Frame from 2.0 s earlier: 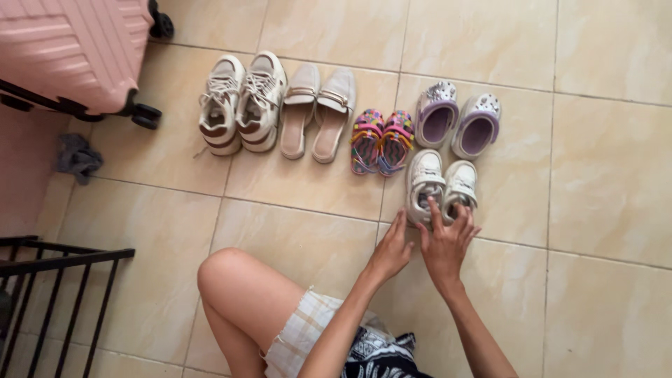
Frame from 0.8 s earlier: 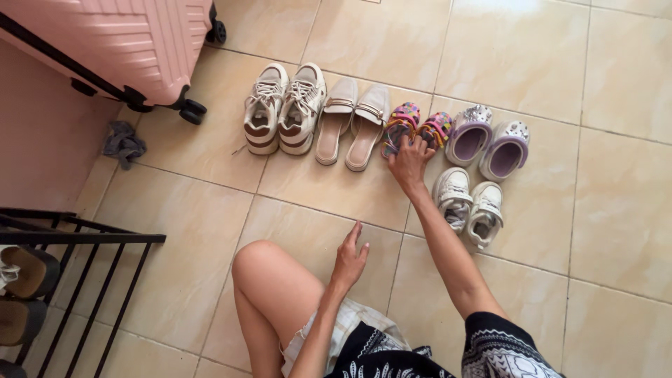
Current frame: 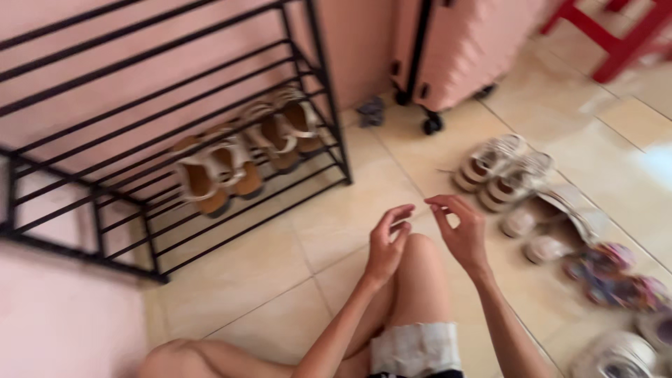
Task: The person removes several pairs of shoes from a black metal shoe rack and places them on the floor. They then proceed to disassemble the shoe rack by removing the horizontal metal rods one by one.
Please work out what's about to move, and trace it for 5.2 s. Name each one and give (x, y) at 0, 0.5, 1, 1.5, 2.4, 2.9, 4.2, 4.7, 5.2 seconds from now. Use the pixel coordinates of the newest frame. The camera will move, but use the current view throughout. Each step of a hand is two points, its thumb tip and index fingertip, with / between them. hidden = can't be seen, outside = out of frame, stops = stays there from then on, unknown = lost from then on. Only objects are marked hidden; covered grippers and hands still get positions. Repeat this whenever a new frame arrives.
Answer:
white buckle sandal with tan insole (left foot): (198, 178) (198, 178) (200, 170) (198, 170) (340, 212) (519, 250) (538, 306) (551, 303) (562, 295)
white buckle sandal with tan insole (right foot): (234, 163) (234, 163) (235, 156) (235, 155) (387, 213) (578, 284) (581, 340) (589, 338) (598, 328)
left hand: (409, 224)/(410, 206) (227, 222)/(216, 216) (219, 200)/(226, 200) (222, 205)/(228, 205) (347, 272)/(344, 260) (493, 303)/(493, 295) (511, 325)/(497, 313) (526, 321)/(520, 304) (495, 268)/(496, 257)
right hand: (434, 204)/(430, 198) (279, 191)/(278, 189) (259, 177)/(263, 185) (261, 182)/(263, 187) (395, 268)/(391, 266) (545, 333)/(538, 325) (553, 370)/outside (551, 359)/outside (526, 330)/(530, 334)

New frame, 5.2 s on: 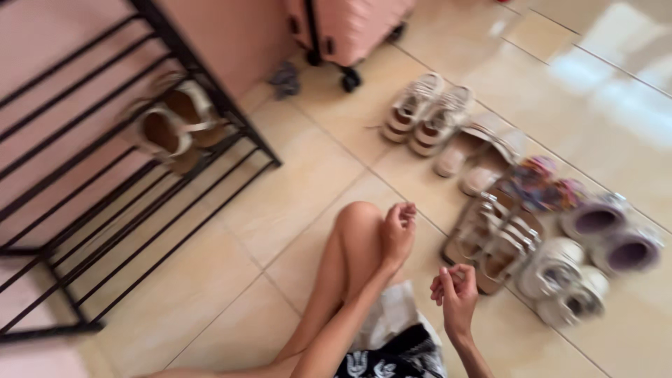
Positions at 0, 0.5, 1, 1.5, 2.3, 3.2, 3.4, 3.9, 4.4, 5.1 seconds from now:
cream buckle sandal with dark insole (left foot): (160, 138) (160, 138) (162, 136) (162, 139) (359, 157) (417, 191) (422, 189) (426, 182) stops
cream buckle sandal with dark insole (right foot): (193, 111) (193, 111) (189, 110) (190, 108) (403, 155) (449, 204) stops
left hand: (412, 217)/(411, 206) (203, 190)/(199, 191) (193, 156)/(207, 160) (191, 163)/(200, 167) (347, 215)/(347, 212) (391, 213)/(384, 216) (396, 214)/(389, 218) (395, 211)/(390, 195) (399, 206)/(392, 195) (401, 213)/(394, 194)
right hand: (444, 269)/(449, 273) (255, 152)/(253, 151) (213, 129)/(222, 134) (222, 133)/(226, 133) (401, 218)/(407, 208) (430, 238)/(434, 242) (428, 232)/(435, 237) (423, 231)/(428, 236) (428, 237)/(425, 240) (425, 240)/(427, 234)

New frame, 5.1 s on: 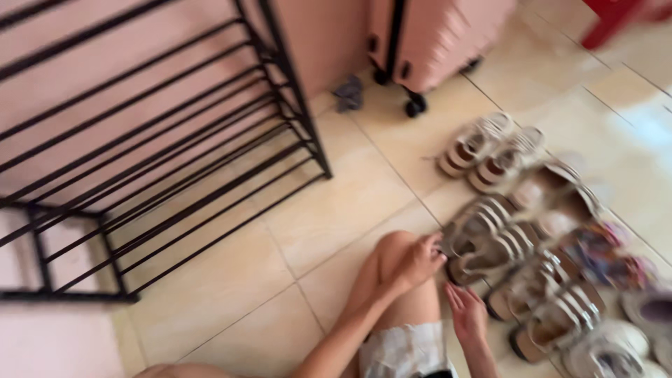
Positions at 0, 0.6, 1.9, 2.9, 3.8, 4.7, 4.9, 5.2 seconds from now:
black metal shoe rack: (158, 158) (158, 158) (114, 152) (140, 148) (140, 139) (119, 135) stops
left hand: (444, 257)/(440, 235) (255, 276)/(253, 265) outside outside outside outside outside outside
right hand: (465, 288)/(467, 280) (311, 255)/(305, 247) outside outside outside outside outside outside

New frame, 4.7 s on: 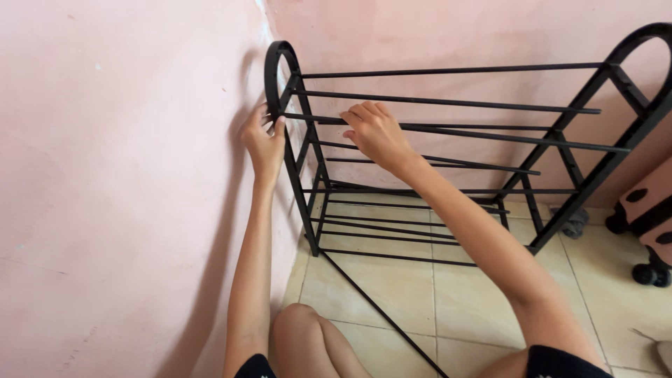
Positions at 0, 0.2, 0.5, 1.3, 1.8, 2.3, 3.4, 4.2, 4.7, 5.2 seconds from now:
black metal shoe rack: (446, 163) (446, 165) (446, 164) (444, 165) (448, 165) (445, 166) (424, 163) stops
black metal rod: (454, 132) (451, 136) (452, 134) (450, 142) (466, 144) (489, 158) (440, 275) (430, 283) (667, 283) (598, 291)
left hand: (282, 119)/(271, 105) (282, 119)/(272, 106) (282, 118)/(272, 106) (281, 117)/(271, 105) (284, 118)/(274, 107) (276, 116)/(268, 104) (330, 235)/(331, 235) (384, 273)/(392, 277) (407, 311)/(412, 313) (451, 348)/(451, 347)
right hand: (345, 135)/(343, 118) (336, 131)/(335, 122) (339, 130)/(337, 122) (341, 130)/(336, 123) (350, 133)/(342, 118) (386, 127)/(381, 117) (421, 278)/(427, 271) (414, 287)/(412, 274) (665, 308)/(671, 290) (586, 281)/(588, 276)

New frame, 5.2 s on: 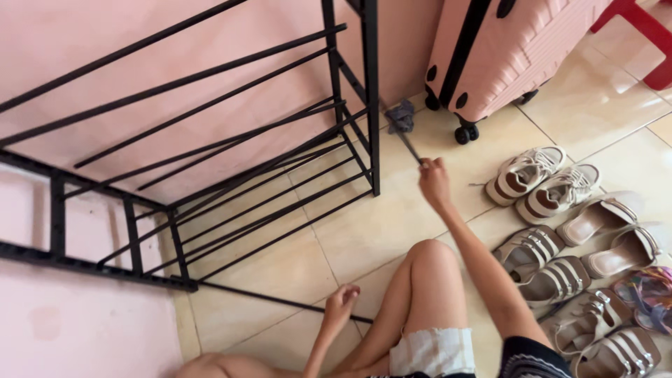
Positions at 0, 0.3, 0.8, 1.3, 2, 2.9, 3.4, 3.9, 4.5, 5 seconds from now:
black metal shoe rack: (215, 147) (215, 147) (215, 147) (215, 147) (227, 140) (249, 130) (222, 147) stops
black metal rod: (430, 173) (434, 190) (428, 193) stops
black metal rod: (173, 84) (173, 84) (173, 84) (173, 84) (162, 94) (159, 81) (185, 90) (504, 146) (447, 168) (423, 177)
left hand: (356, 289)/(357, 286) (359, 288)/(361, 285) (361, 282)/(364, 279) (352, 282)/(355, 278) outside outside (88, 201)/outside (439, 208)/(436, 175) (415, 239)/(418, 232) (417, 206)/(415, 201)
right hand: (422, 167)/(422, 161) (416, 175)/(416, 169) (417, 181)/(417, 176) (435, 128)/(433, 123) (131, 139)/(91, 110) (117, 86)/(106, 79) (155, 86)/(149, 59) (532, 72)/(516, 67) (434, 156)/(439, 154) (401, 156)/(406, 156)

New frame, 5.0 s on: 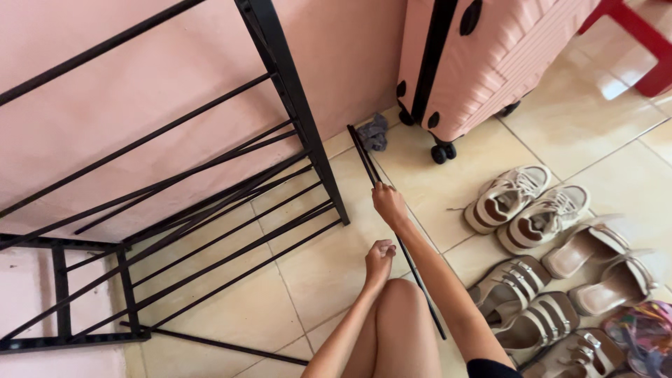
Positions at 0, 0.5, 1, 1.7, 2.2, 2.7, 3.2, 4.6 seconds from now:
left hand: (392, 246)/(391, 240) (395, 248)/(392, 234) (398, 240)/(393, 224) (403, 244)/(401, 227) (402, 250)/(403, 231) (416, 262)/(415, 262) (416, 262)/(417, 267) (309, 265)/(314, 248)
right hand: (373, 189)/(379, 189) (388, 191)/(390, 188) (406, 231)/(406, 226) (404, 242)/(404, 221) (428, 241)/(427, 222) (465, 272)/(459, 264) (450, 282)/(449, 277) (384, 228)/(379, 221)

